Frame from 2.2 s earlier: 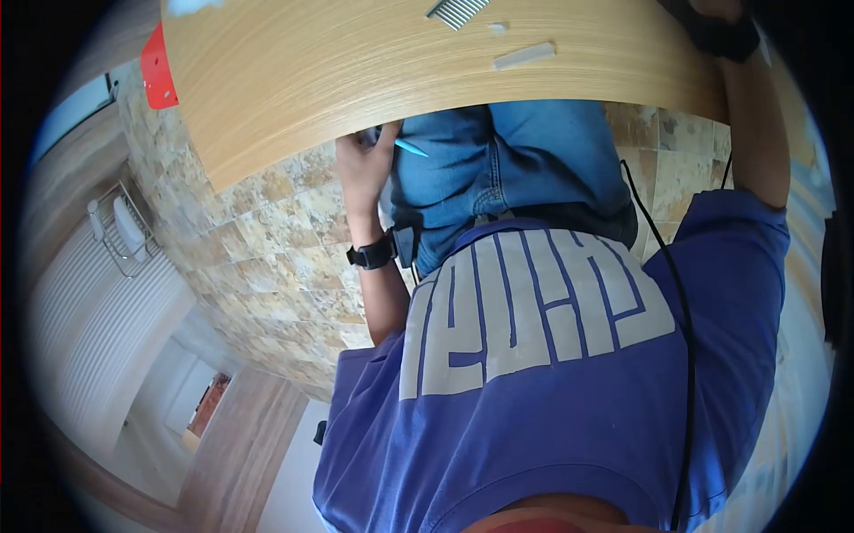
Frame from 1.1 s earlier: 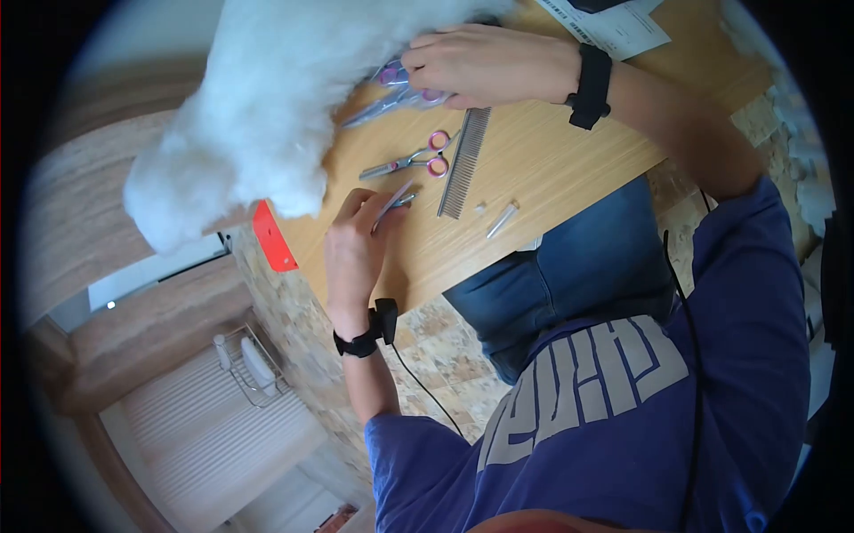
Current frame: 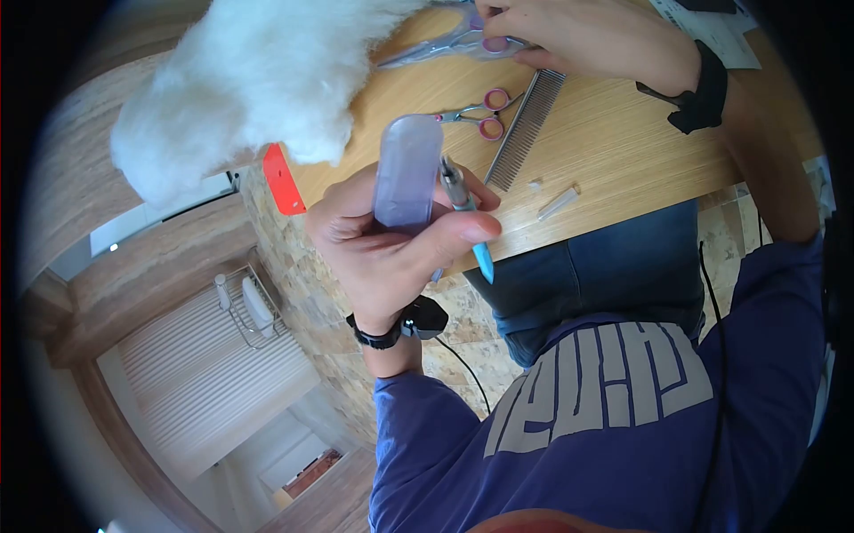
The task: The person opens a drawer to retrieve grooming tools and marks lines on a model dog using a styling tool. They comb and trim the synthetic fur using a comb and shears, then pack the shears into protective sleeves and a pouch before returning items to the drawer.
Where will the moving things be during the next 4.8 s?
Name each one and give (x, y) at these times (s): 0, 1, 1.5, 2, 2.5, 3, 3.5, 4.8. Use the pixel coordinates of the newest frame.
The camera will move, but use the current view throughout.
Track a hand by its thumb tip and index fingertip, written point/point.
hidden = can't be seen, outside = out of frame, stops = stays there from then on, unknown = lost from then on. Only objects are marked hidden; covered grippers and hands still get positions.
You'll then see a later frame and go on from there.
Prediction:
blue craft knife pen: (468, 224) (442, 185) (434, 174) stops
pink-handled grooming shears: (454, 45) (458, 47) (466, 49) (470, 78) (421, 110) (488, 121) (496, 97) (496, 97)
clear plastic shear sleeve: (407, 176) (434, 139) (389, 95) (393, 129) (295, 153) (193, 197) (325, 237) (351, 182)
clear plastic shear sleeve: (447, 47) (447, 51) (457, 53) (468, 80) (410, 110) (329, 158) (371, 205) (398, 202)
left hand: (497, 227)/(453, 197) (469, 151)/(438, 127) (411, 96)/(392, 78) (412, 131)/(413, 106) (308, 114)/(312, 108) (165, 175)/(168, 162) (288, 207)/(295, 205) (292, 141)/(312, 129)
right hand: (527, 54)/(519, 44) (527, 46)/(541, 42) (535, 54)/(537, 45) (532, 64)/(518, 46) (525, 52)/(529, 38) (528, 86)/(522, 63) (541, 25)/(541, 15) (478, 42)/(491, 31)

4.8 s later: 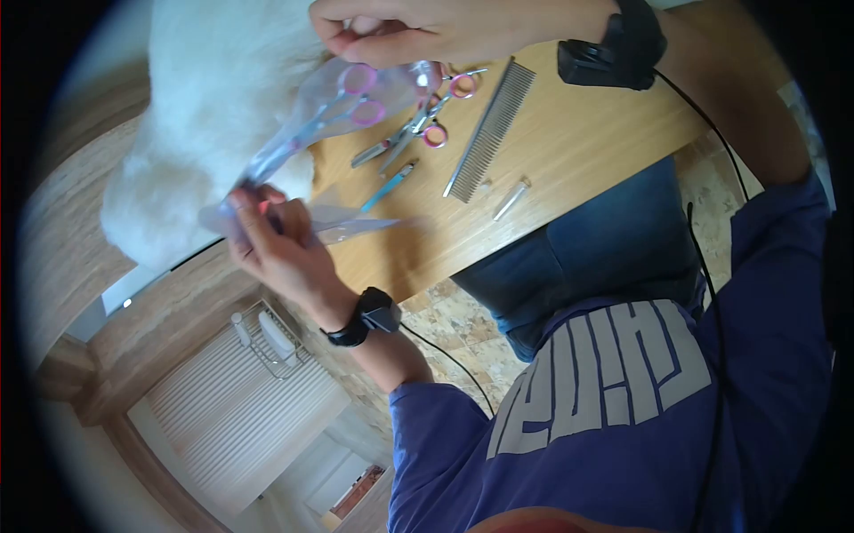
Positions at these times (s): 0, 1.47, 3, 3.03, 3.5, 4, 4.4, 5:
blue craft knife pen: (390, 185) (390, 185) hidden hidden (630, 303) hidden hidden hidden
pink-handled grooming shears: (318, 123) (421, 133) stops
clear plastic shear sleeve: (287, 221) hidden (315, 222) stops
clear plastic shear sleeve: (344, 227) hidden (322, 224) stops
clear plastic shear sleeve: (320, 117) hidden (318, 218) stops

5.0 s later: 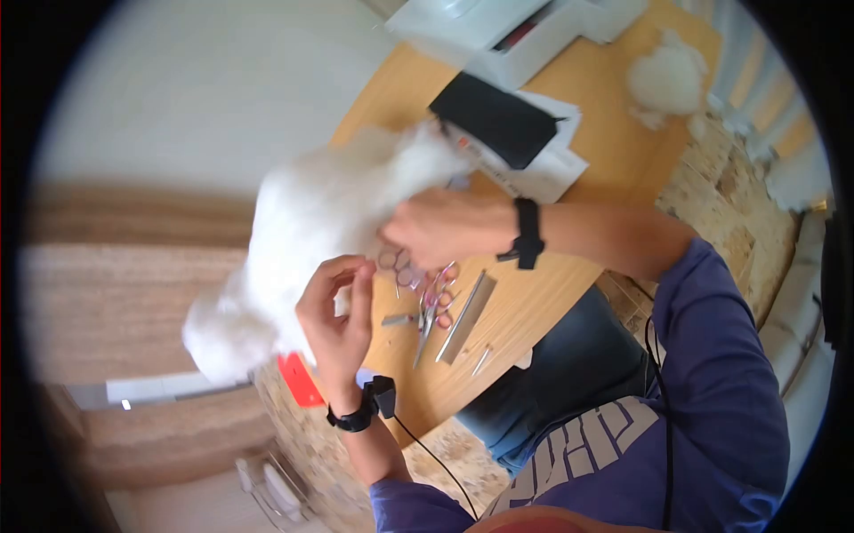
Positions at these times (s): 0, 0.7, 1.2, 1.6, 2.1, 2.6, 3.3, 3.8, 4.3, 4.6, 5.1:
pink-handled curved shears: (403, 260) (401, 298) (392, 273) (413, 280) (362, 308) (376, 306) (396, 303) (420, 283) (427, 301) (395, 296) (381, 274)
clear plastic shear sleeve: (407, 253) (396, 302) (383, 270) (378, 255) (339, 329) (394, 317) (347, 384) stops
left hand: (368, 268)/(363, 258) (346, 322)/(358, 323) (373, 315)/(377, 313) (383, 318)/(373, 315) (401, 342)/(333, 311) (406, 362)/(393, 347) (329, 389)/(331, 403) (388, 313)/(385, 320) (381, 315)/(379, 321) (395, 328)/(388, 334) (452, 348)/(439, 327)
right hand: (413, 256)/(412, 247) (392, 312)/(391, 292) (370, 236)/(368, 237) (429, 168)/(400, 162) (380, 321)/(385, 313) (375, 299)/(377, 296) (401, 286)/(398, 290) (440, 274)/(426, 270) (444, 298)/(426, 291) (411, 286)/(402, 281) (396, 266)/(382, 263)

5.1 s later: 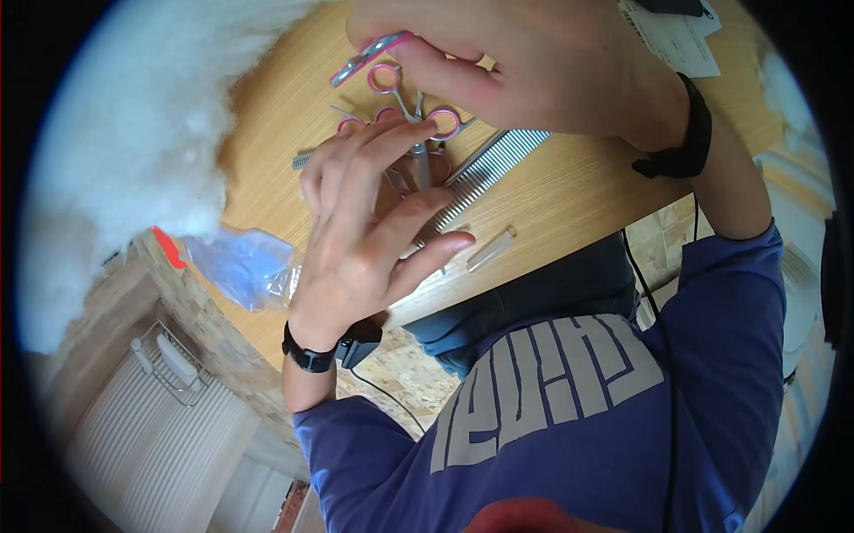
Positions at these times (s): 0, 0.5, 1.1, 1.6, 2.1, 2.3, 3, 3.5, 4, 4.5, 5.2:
metal grooming comb: (483, 173) (483, 173) (471, 183) (456, 222) (481, 210) (489, 232) (110, 164) (160, 118) (82, 243) (329, 93) (260, 80)
pink-handled thinning shears: (345, 150) (329, 142) (309, 120) stops
pink-handled grooming shears: (420, 153) (368, 173) (365, 161) stops
pink-handled grooming shears: (396, 181) (321, 163) (299, 145) stops
pink-handled curved shears: (376, 53) (389, 84) (372, 101) (298, 91) (332, 118) (341, 112) (329, 106) (326, 118) (309, 134) (313, 153) (310, 97)
left hand: (464, 246)/(440, 199) (345, 178)/(330, 182) (423, 243)/(383, 229) (408, 261)/(386, 223) (417, 260)/(406, 244) (419, 270)/(400, 254) (130, 274)/(146, 232) (160, 223)/(184, 191) (135, 289)/(149, 250) (243, 190)/(263, 164) (234, 168)/(267, 155)
right hand: (412, 47)/(385, 25) (419, 75)/(386, 56) (420, 81)/(394, 64) (409, 84)/(374, 49) (409, 87)/(384, 62) (426, 76)/(412, 52) (416, 98)/(438, 74) (409, 119)/(426, 77) (416, 131)/(437, 78) (415, 126)/(439, 79) (415, 97)/(457, 77)

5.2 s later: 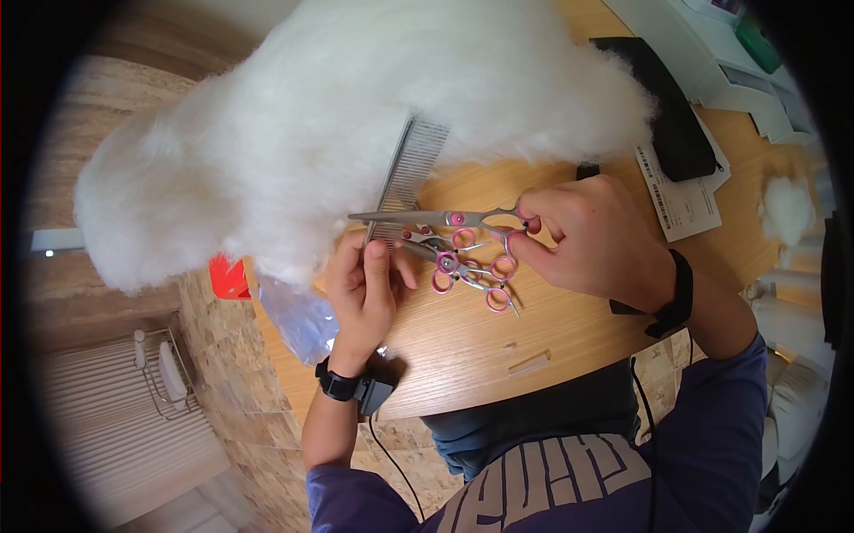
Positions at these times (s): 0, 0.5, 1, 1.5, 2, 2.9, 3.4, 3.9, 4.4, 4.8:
pink-handled curved shears: (455, 219) (466, 199) (474, 185) (467, 219) (485, 196) (497, 176) (503, 174) (513, 149) (507, 162) (512, 149)
left hand: (373, 241)/(393, 242) (377, 257)/(399, 260) (367, 266)/(393, 271) (370, 267)/(394, 271) (378, 270)/(401, 273) (385, 271)/(407, 271) (380, 273)/(399, 273) stops
right hand: (515, 239)/(542, 230) (514, 223)/(542, 206) (525, 208)/(550, 195) (519, 228)/(542, 216) (519, 225)/(540, 213) (521, 198)/(542, 186) (527, 195)/(545, 174) (527, 173)/(549, 163) (525, 191)/(544, 174) (532, 174)/(559, 174)

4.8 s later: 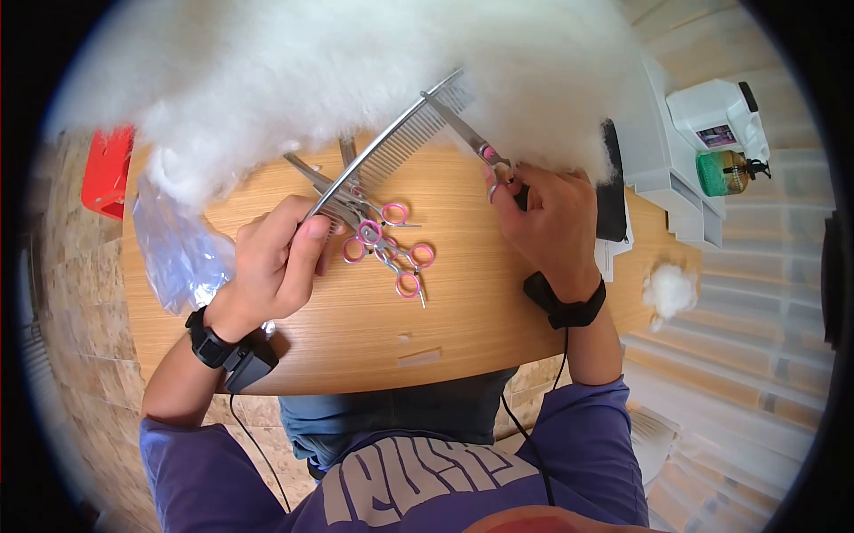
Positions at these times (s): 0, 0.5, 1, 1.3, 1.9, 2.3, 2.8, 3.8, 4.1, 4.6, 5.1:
metal grooming comb: (388, 147) (393, 161) (394, 159) (374, 138) (322, 117) (321, 117) (322, 120) (331, 109) (333, 106) (326, 108) (316, 117)
pink-handled curved shears: (486, 153) (480, 156) (466, 174) (472, 164) (440, 202) (423, 206) (437, 192) (355, 99) (393, 145) (432, 96) (431, 88)
left hand: (318, 217)/(331, 227) (347, 240)/(347, 238) (351, 241)/(350, 238) (311, 222)/(326, 219) (311, 187)/(323, 196) (318, 191)/(326, 204) (313, 200)/(326, 195) (299, 211)/(315, 223) (298, 208)/(314, 220) (297, 208)/(310, 221) (292, 206)/(306, 223)
right hand: (493, 182)/(516, 193) (485, 185)/(513, 190) (477, 192)/(503, 196) (476, 192)/(503, 194) (453, 233)/(486, 213) (451, 224)/(489, 229) (462, 229)/(497, 232) (407, 161)/(466, 154) (476, 170)/(541, 145) (512, 127)/(555, 124) (507, 129)/(560, 126)

